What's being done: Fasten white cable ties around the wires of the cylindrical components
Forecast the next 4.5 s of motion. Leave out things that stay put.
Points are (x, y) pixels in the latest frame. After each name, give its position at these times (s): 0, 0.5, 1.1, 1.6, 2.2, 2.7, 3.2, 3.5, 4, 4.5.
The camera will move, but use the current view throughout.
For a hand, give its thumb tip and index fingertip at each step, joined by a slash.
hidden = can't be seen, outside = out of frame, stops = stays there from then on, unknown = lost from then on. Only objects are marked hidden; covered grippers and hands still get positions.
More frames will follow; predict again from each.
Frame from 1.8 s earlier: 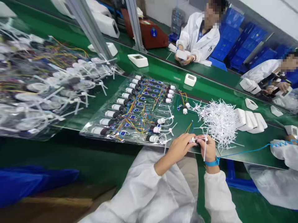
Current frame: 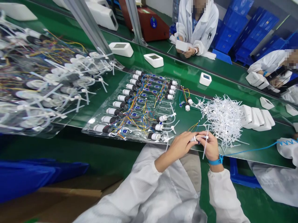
white and black cylindrical component with wires and cable tie: (194, 139) (194, 139) (193, 141) (193, 140) (192, 141) (193, 141) (193, 141) (195, 138) (195, 133) (193, 135)
left hand: (197, 141)/(200, 135) (197, 141)/(199, 133) (196, 144)/(198, 139) (197, 143)/(199, 137) (197, 145)/(198, 138) (198, 143)/(200, 138) (197, 144)/(198, 141) (199, 143)/(200, 132) (195, 139)/(195, 130) (193, 138)/(196, 135)
right hand: (197, 138)/(199, 134) (197, 138)/(197, 136) (195, 140)/(195, 139) (196, 140)/(196, 139) (195, 141)/(194, 140) (196, 140)/(196, 140) (196, 141)/(196, 141) (197, 138)/(199, 138) (200, 132)/(200, 132) (196, 137)/(197, 136)

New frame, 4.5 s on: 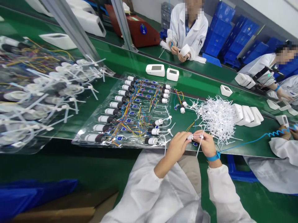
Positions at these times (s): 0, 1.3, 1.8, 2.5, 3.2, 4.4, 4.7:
white and black cylindrical component with wires and cable tie: (190, 137) (195, 130) stops
right hand: (193, 138)/(193, 137) (200, 132)/(198, 129) (201, 133)/(198, 131) (201, 130)/(199, 127) (196, 136)/(201, 122) (192, 138)/(189, 138) (196, 137)/(195, 138)

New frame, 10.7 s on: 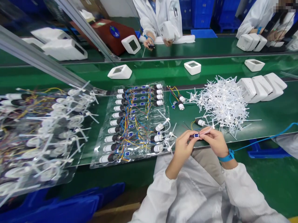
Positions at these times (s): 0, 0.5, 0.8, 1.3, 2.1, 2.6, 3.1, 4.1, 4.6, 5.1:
white and black cylindrical component with wires and cable tie: (201, 122) (201, 123) (201, 125) (202, 126) (206, 129) (200, 112) (188, 102) (159, 107) (150, 105) (160, 106)
left hand: (199, 136)/(200, 135) (197, 136)/(198, 134) (200, 138)/(202, 136) (201, 138)/(203, 134) (205, 146)/(205, 131) unknown
right hand: (200, 135)/(200, 135) (200, 137)/(199, 134) (208, 144)/(204, 146) (203, 126)/(199, 122) (206, 130)/(203, 130) (198, 109)/(196, 106) (182, 105)/(184, 99) (156, 112)/(155, 109) (150, 109)/(147, 106) (160, 109)/(160, 105)

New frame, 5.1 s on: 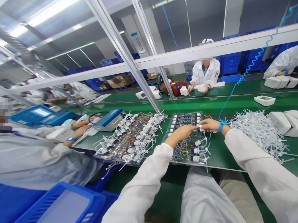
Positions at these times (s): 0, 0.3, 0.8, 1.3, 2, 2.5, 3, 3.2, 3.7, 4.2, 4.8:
white and black cylindrical component with wires and cable tie: (199, 127) (200, 126) (197, 137) stops
white and black cylindrical component with wires: hidden hidden hidden hidden (213, 129) (219, 126) (226, 128) (228, 129) (224, 130) (220, 130) (223, 127)
white and black cylindrical component with wires: (214, 125) (214, 125) (214, 125) (214, 125) (214, 125) (217, 123) (220, 125) (221, 125) (219, 125) (223, 125) (227, 126)
left hand: (191, 130)/(198, 128) (194, 127)/(197, 127) (190, 137)/(192, 139) (189, 138)/(191, 140) (195, 173)/(202, 173) (202, 186)/(202, 190) (221, 202)/(221, 194) (213, 149)/(216, 147) (209, 122)/(209, 124) (212, 127)/(217, 126) (210, 121)/(212, 119)
right hand: (199, 129)/(198, 126) (199, 124)/(198, 123) (200, 134)/(196, 135) (202, 138)/(199, 139) (211, 131)/(209, 127) (219, 126)/(217, 121) (223, 127)/(220, 126) (224, 128)/(223, 128) (218, 127)/(216, 124) (216, 124)/(213, 123) (230, 117)/(225, 118)

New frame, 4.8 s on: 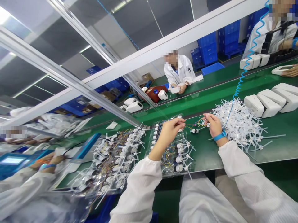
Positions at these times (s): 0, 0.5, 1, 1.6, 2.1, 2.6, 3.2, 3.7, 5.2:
white and black cylindrical component with wires: (195, 131) (192, 133) (190, 145) (197, 168) (227, 187) (219, 183) (211, 192) (193, 197) (202, 158)
white and black cylindrical component with wires: (207, 123) (206, 125) (200, 128) (207, 138) stops
left hand: (184, 125)/(186, 122) (182, 124)/(185, 122) (180, 128)/(184, 126) (191, 159)/(197, 159) outside (215, 206)/(216, 186) (218, 201)/(220, 196) (199, 203)/(203, 201) (211, 154)/(213, 156)
right hand: (205, 115)/(203, 116) (203, 116)/(201, 118) (199, 129)/(194, 126) (214, 154)/(210, 149) (229, 184)/(218, 184) (217, 189)/(214, 175) (218, 206)/(214, 170) (220, 148)/(216, 143) (207, 145)/(203, 140)

